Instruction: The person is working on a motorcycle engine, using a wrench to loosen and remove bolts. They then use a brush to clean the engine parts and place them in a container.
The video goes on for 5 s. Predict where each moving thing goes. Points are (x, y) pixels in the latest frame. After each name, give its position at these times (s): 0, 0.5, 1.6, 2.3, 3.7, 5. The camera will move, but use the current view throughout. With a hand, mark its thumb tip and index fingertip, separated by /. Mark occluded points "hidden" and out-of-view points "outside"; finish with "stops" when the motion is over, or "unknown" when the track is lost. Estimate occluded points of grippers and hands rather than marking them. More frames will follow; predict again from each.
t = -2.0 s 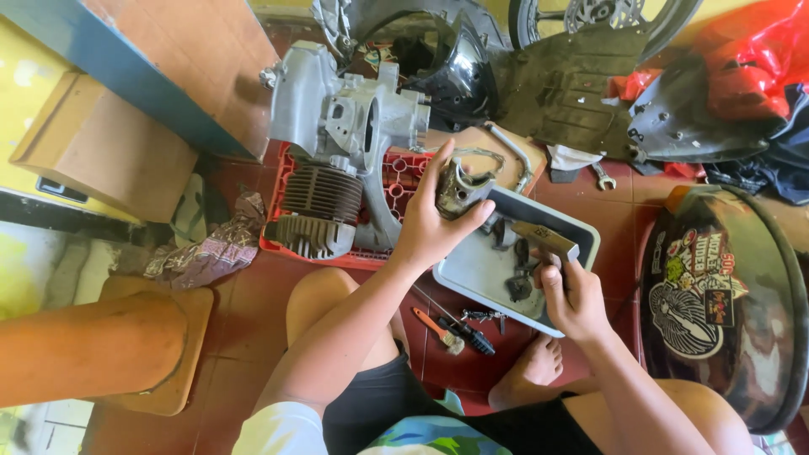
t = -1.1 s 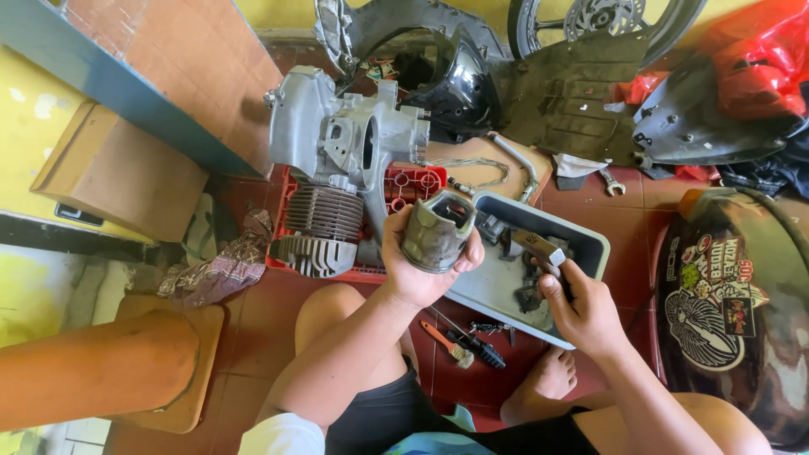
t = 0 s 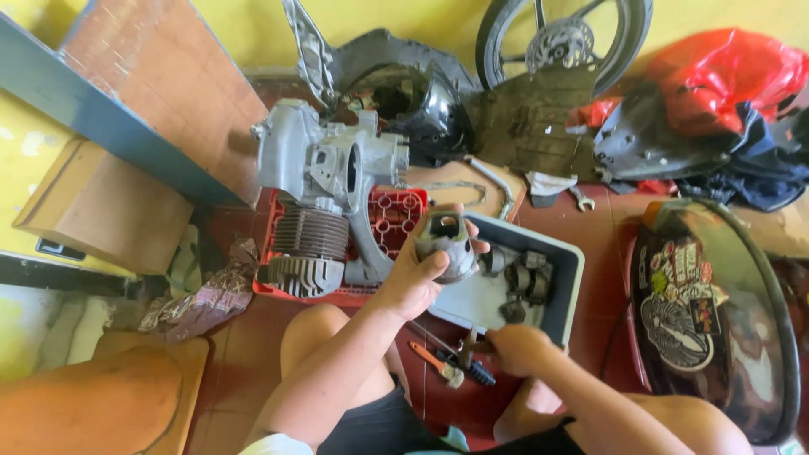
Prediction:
metal piston: (446, 245) (380, 273) (432, 244) (431, 221) (406, 227) (422, 233)
hammer with dark handle: (471, 349) (470, 352) (481, 379) (467, 391) stops
left hand: (443, 257)/(460, 214) (343, 240)/(405, 242) (453, 277)/(422, 214) (455, 244)/(423, 196) (401, 248)/(399, 214) (417, 251)/(415, 219)
right hand: (491, 357)/(494, 348) (471, 358)/(482, 359) (496, 352)/(507, 354) (488, 348)/(493, 352) (449, 359)/(451, 362) (450, 359)/(447, 359)

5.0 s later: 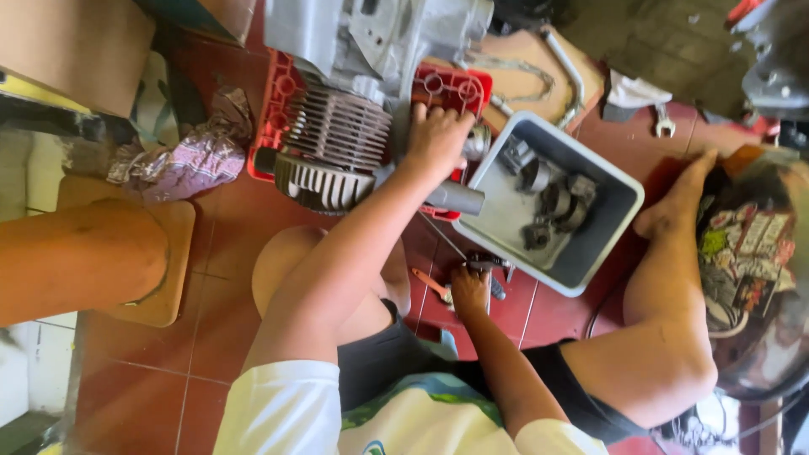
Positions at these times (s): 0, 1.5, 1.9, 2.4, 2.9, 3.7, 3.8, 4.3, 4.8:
metal piston: (474, 144) (449, 139) (451, 144) (448, 144) (439, 142) stops
thin metal screwdriver shaft: hidden hidden hidden (445, 253) (441, 259) (464, 225) (467, 224) (468, 169) (437, 149)
left hand: (461, 167)/(470, 123) (464, 170)/(428, 124) (444, 176)/(448, 126) (445, 177)/(450, 117) (496, 173)/(498, 129) (452, 211)/(471, 184) (453, 226)/(479, 202) (446, 195)/(470, 175) (448, 157)/(448, 146)
right hand: (460, 276)/(456, 274) (458, 278)/(452, 272) (448, 262)/(453, 258) (448, 262)/(446, 258) (444, 274)/(439, 254) (481, 249)/(483, 239) (484, 243)/(489, 238) (504, 238)/(519, 209) (441, 287)/(446, 277)

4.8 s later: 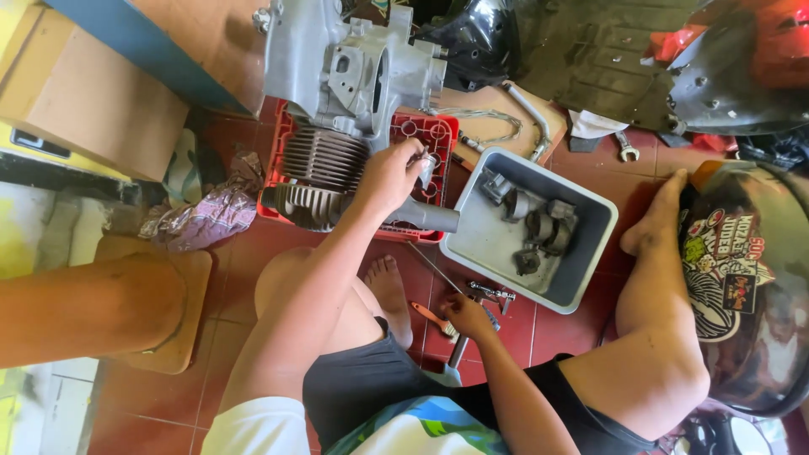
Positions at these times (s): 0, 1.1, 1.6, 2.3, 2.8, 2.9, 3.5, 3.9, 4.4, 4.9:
thin metal screwdriver shaft: (415, 161) (442, 160) (449, 171) (572, 191) (590, 196) (588, 195) (530, 190) (515, 196) (505, 195) (509, 205)
black screwdriver handle: (492, 321) hidden hidden (710, 200) (639, 196) (639, 198) (576, 198) (578, 198) (568, 200) (537, 222)
left hand: (424, 166)/(424, 158) (450, 164)/(455, 157) (454, 174)/(462, 170) (550, 202)/(572, 191) (564, 202)/(576, 194) (562, 200)/(572, 192) (546, 197)/(566, 167) (521, 204)/(546, 172) (516, 195)/(522, 192) (538, 207)/(541, 201)
right hand: (443, 308)/(448, 300) (480, 295)/(484, 294) (459, 317)/(457, 310) (733, 213)/(769, 172) (664, 197)/(682, 173) (663, 198)/(683, 173) (598, 205)/(614, 186) (606, 205)/(614, 186) (576, 207)/(589, 187) (523, 218)/(514, 203)

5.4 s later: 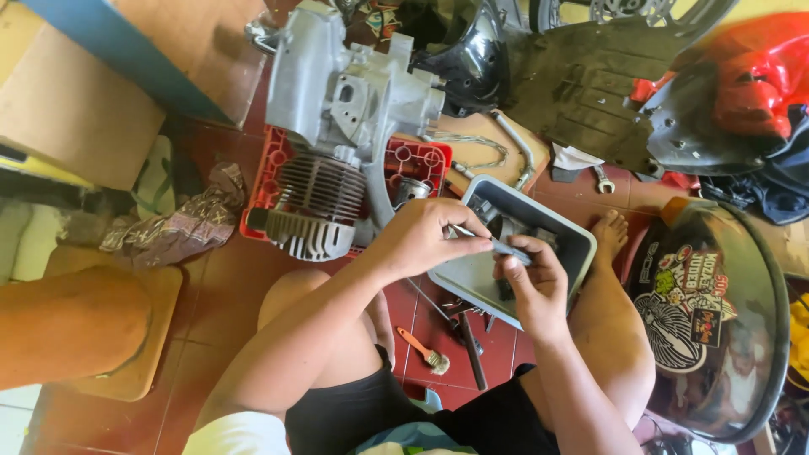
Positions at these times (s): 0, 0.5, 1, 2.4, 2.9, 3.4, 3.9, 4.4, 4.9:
thin metal screwdriver shaft: (463, 231) (449, 203) hidden hidden hidden hidden hidden hidden hidden
black screwdriver handle: (509, 252) (488, 202) (430, 178) (442, 183) (471, 250) (419, 288) (418, 287) (412, 280) (410, 291)
left hand: (489, 243)/(489, 237) (448, 205)/(468, 184) (420, 193)/(432, 169) (411, 191)/(420, 178) (424, 238)/(437, 218) (392, 324)/(372, 294) (379, 260)/(374, 267) (378, 264)/(375, 264) (373, 283)/(372, 285)
right hand: (508, 261)/(512, 242) (477, 209)/(484, 192) (420, 186)/(426, 173) (432, 187)/(439, 176) (468, 252)/(464, 251) (412, 290)/(410, 286) (414, 289)/(410, 283) (404, 283)/(402, 277) (404, 295)/(404, 289)

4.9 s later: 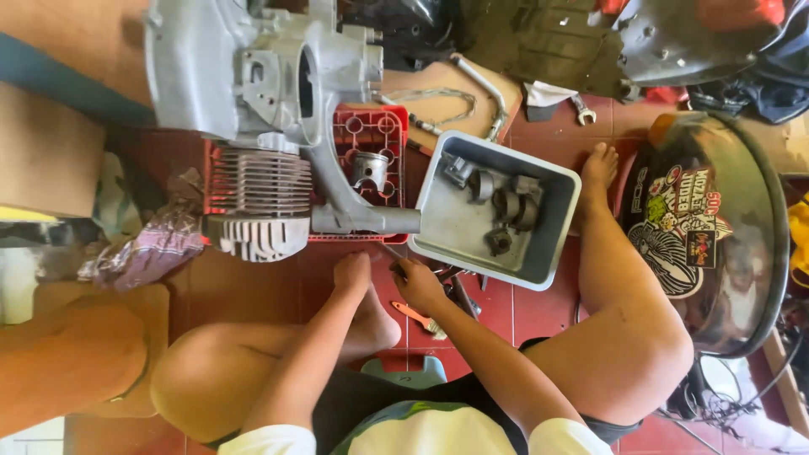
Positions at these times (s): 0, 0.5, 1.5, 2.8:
thin metal screwdriver shaft: hidden hidden (445, 217) (414, 231)
black screwdriver handle: (399, 270) (404, 265) (507, 201) (456, 225)
left hand: (366, 265)/(365, 268) (374, 274)/(377, 258) (440, 226)/(445, 218) (421, 244)/(427, 219)
right hand: (393, 276)/(393, 269) (373, 274)/(375, 268) (552, 194)/(518, 173) (447, 230)/(470, 200)

